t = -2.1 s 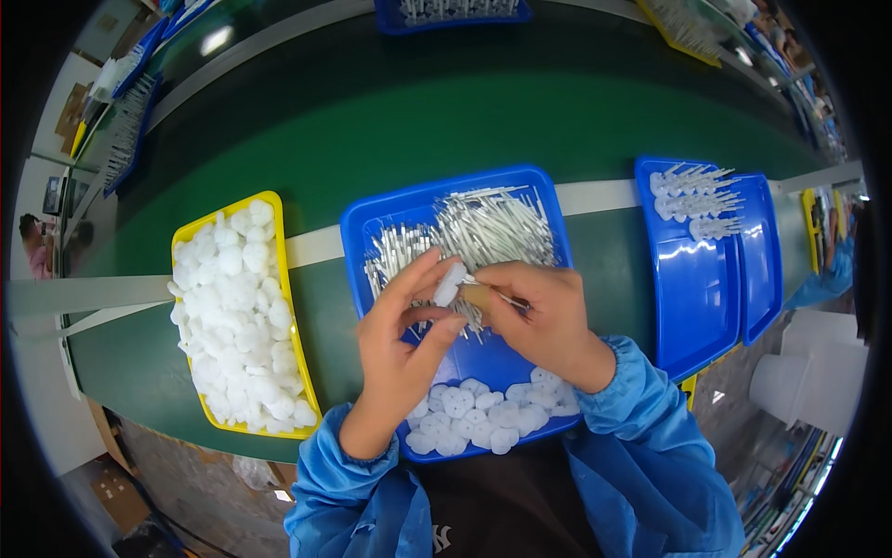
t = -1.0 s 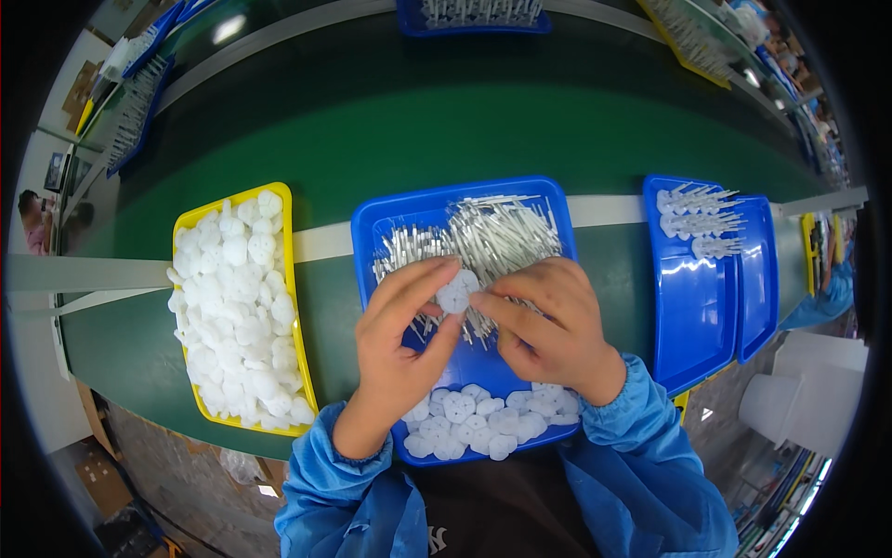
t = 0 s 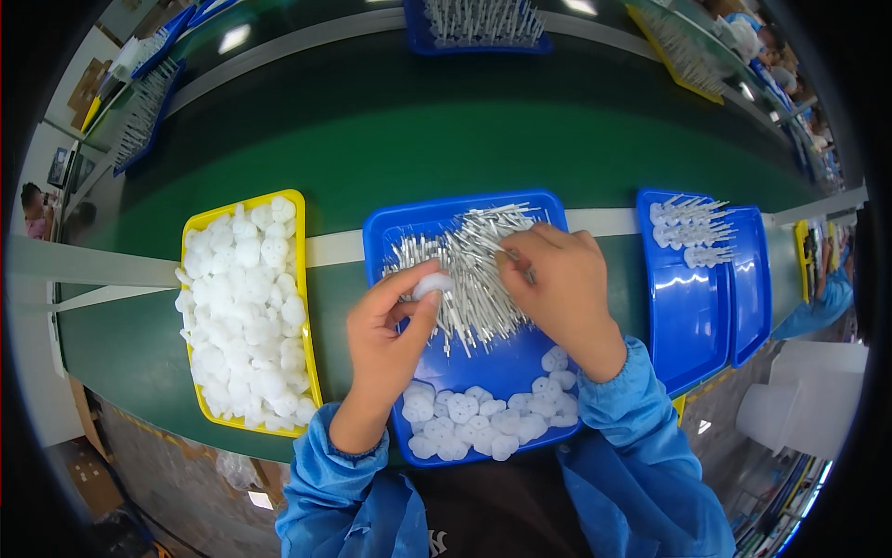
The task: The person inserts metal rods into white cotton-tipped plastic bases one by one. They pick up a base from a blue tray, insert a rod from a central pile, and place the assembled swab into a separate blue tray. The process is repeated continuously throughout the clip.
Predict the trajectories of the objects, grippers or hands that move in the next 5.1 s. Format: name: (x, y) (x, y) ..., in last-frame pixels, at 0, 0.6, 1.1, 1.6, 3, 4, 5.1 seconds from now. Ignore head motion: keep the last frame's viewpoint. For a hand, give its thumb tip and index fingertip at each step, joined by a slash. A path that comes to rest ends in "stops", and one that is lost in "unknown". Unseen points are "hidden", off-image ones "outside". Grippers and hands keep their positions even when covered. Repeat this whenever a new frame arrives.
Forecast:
white plastic base: (432, 286) (440, 291) (441, 293) (442, 291) (448, 293) (461, 306) (469, 313)
thin metal rod: (510, 255) (482, 305) (487, 307) (492, 317) (506, 317) (482, 305) hidden
left hand: (435, 298)/(433, 265) (439, 303)/(442, 264) (444, 308)/(442, 268) (435, 305)/(442, 271) (441, 304)/(443, 272) (447, 319)/(461, 286) (465, 338)/(471, 277)
right hand: (502, 261)/(508, 254) (501, 319)/(495, 303) (489, 319)/(482, 302) (488, 325)/(481, 306) (490, 319)/(490, 304) (483, 316)/(490, 301) (509, 320)/(481, 295)

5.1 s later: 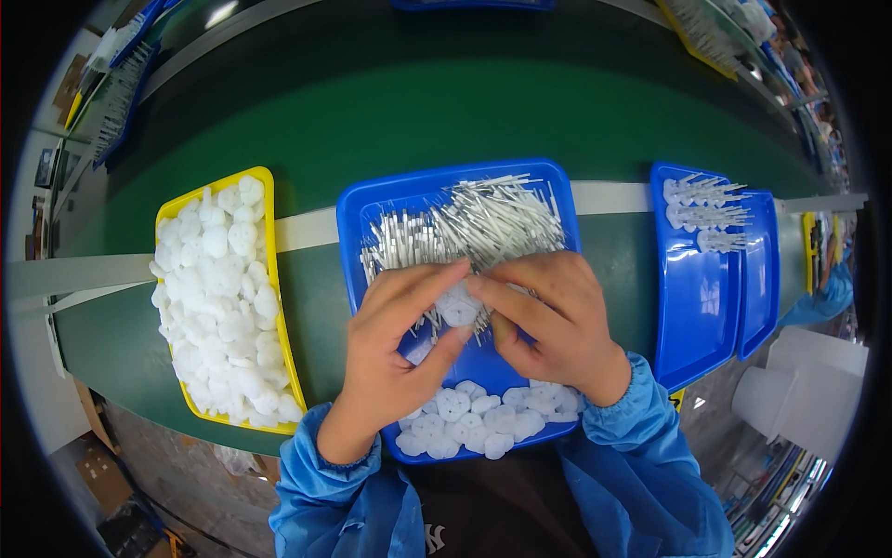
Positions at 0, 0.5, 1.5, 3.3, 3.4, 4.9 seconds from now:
white plastic base: (459, 304) (458, 303) (423, 273) (427, 277) (427, 277) (432, 295)
left hand: (455, 331)/(460, 263) (460, 332)/(476, 286) (423, 300)/(422, 233) (416, 299)/(427, 256) (414, 301)/(426, 257) (449, 320)/(441, 260)
right hand: (505, 310)/(472, 285) (534, 327)/(505, 310) (503, 242)/(504, 232) (476, 310)/(469, 287) (476, 310)/(471, 288) (489, 314)/(477, 282)

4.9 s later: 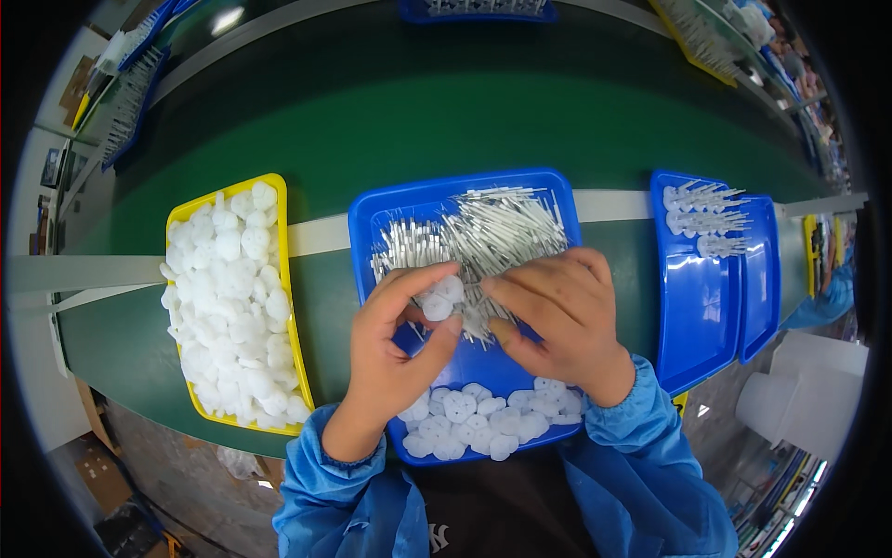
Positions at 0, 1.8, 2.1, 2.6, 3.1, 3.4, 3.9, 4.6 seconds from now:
white plastic base: (442, 297) (504, 358) (509, 373) (526, 348) (693, 251) stops
left hand: (457, 323)/(450, 265) (448, 380)/(467, 339) (466, 374)/(494, 348) (445, 354)/(466, 339) (429, 354)/(446, 343) (437, 332)/(444, 317) (463, 386)/(467, 357) (440, 400)/(450, 369)
right hand: (496, 317)/(485, 286) (527, 375)/(526, 362) (526, 364)/(522, 356) (549, 355)/(548, 348) (689, 276)/(691, 267) (622, 317)/(626, 309) (516, 193)/(509, 187) (554, 256)/(555, 239)

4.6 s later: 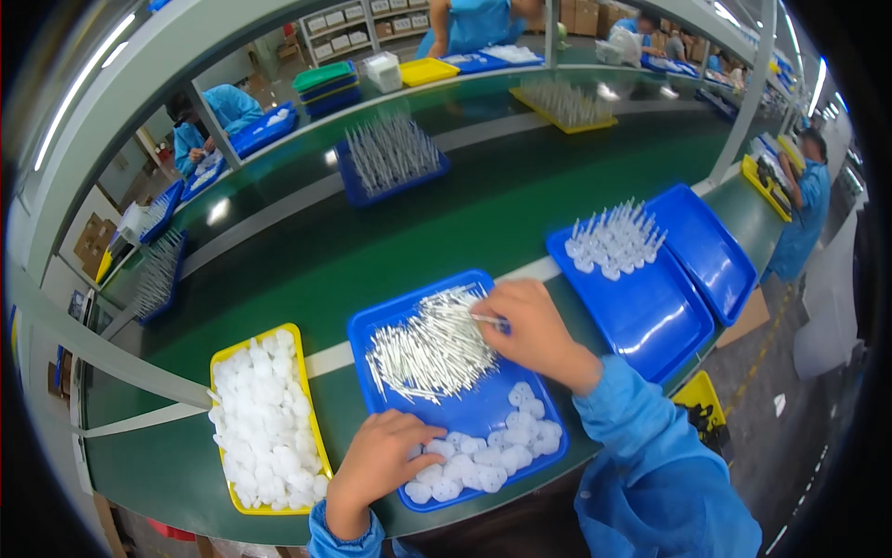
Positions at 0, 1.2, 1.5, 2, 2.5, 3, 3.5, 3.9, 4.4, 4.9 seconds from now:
white plastic base: (435, 449) (421, 374) (421, 371) (429, 372) (431, 378) (433, 380) (425, 379) (424, 376) (416, 387) (421, 379)
thin metal rod: (485, 318) (468, 381) (468, 378) (449, 370) (448, 371) (467, 377) (456, 389) (447, 399) (435, 412) (441, 409)
left hand: (441, 461)/(442, 435) (427, 384)/(421, 359) (426, 381)/(422, 353) (426, 386)/(425, 356) (433, 391)/(429, 358) (433, 395)/(429, 362) (442, 395)/(422, 357) (434, 392)/(417, 354) (420, 395)/(419, 375) (422, 387)/(416, 360)
right hand: (486, 327)/(480, 314) (454, 386)/(448, 373) (452, 383)/(447, 370) (454, 382)/(447, 375) (453, 383)/(449, 382) (456, 375)/(446, 370) (460, 382)/(432, 369) (465, 385)/(436, 381) (486, 340)/(471, 328) (471, 303)/(469, 299)

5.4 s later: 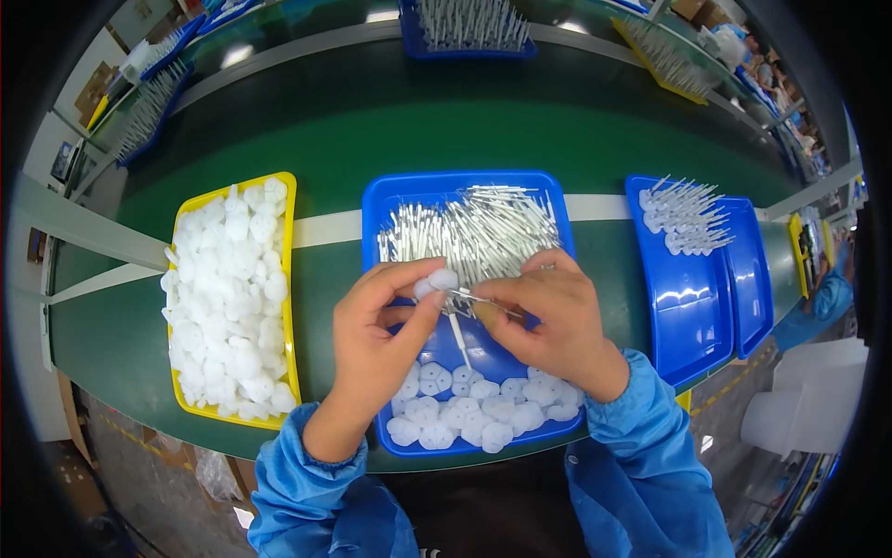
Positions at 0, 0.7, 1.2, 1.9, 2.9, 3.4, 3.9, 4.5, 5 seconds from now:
white plastic base: (436, 283) (448, 289) (449, 294) (447, 292) (461, 299) (437, 285) stops
thin metal rod: (491, 304) (477, 297) (470, 295) (498, 306) (469, 319) (454, 325) (473, 335) (461, 321) (461, 327)
thin metal rod: hidden hidden hidden hidden hidden (511, 238) (492, 308) (469, 297) (468, 301)
left hand: (437, 301)/(438, 261) (432, 302)/(451, 264) (439, 310)/(453, 273) (459, 319)/(449, 264) (458, 332)/(476, 289) (424, 302)/(435, 256) (436, 319)/(441, 259) (416, 306)/(429, 266) (410, 307)/(434, 267)
right hand: (484, 309)/(478, 293) (471, 315)/(475, 303) (470, 318)/(469, 305) (468, 303)/(468, 291) (522, 294)/(517, 275) (529, 253)/(512, 230) (485, 316)/(478, 294) (481, 313)/(473, 295) (482, 316)/(476, 301)

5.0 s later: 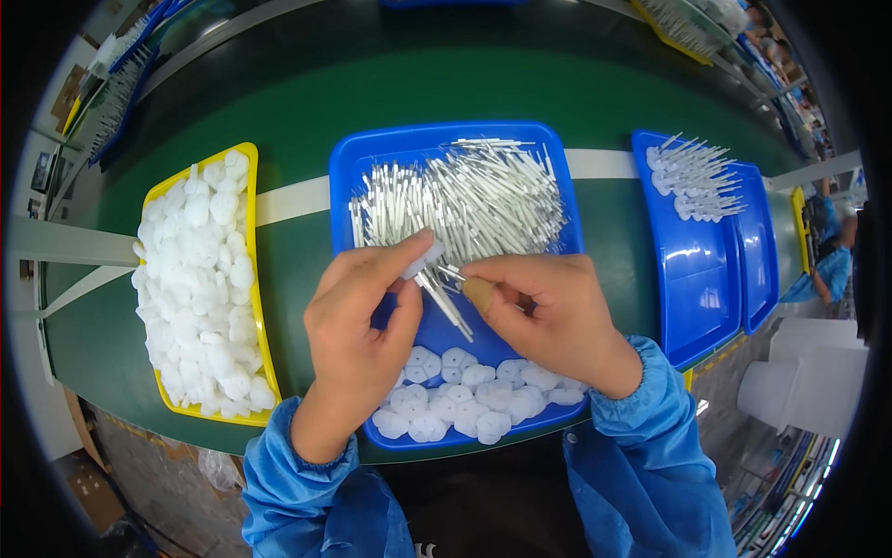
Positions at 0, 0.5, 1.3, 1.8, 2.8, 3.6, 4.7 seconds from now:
white plastic base: (422, 258) (437, 269) (442, 285) (450, 290) (464, 300) (477, 327) (663, 207)
thin metal rod: (453, 307) (466, 316) (485, 326) hidden hidden hidden hidden
thin metal rod: (460, 276) (467, 274) (497, 288) hidden hidden hidden hidden
left hand: (393, 285)/(418, 238) (419, 291)/(436, 246) (425, 311)/(446, 262) (460, 318)/(454, 254) (436, 322)/(456, 251) (455, 340)/(478, 305) (402, 338)/(416, 324)
right hand: (477, 294)/(469, 276) (466, 287)/(470, 273) (468, 289)/(469, 276) (470, 300)/(465, 253) (476, 314)/(473, 286) (502, 340)/(501, 326) (656, 243)/(658, 226)

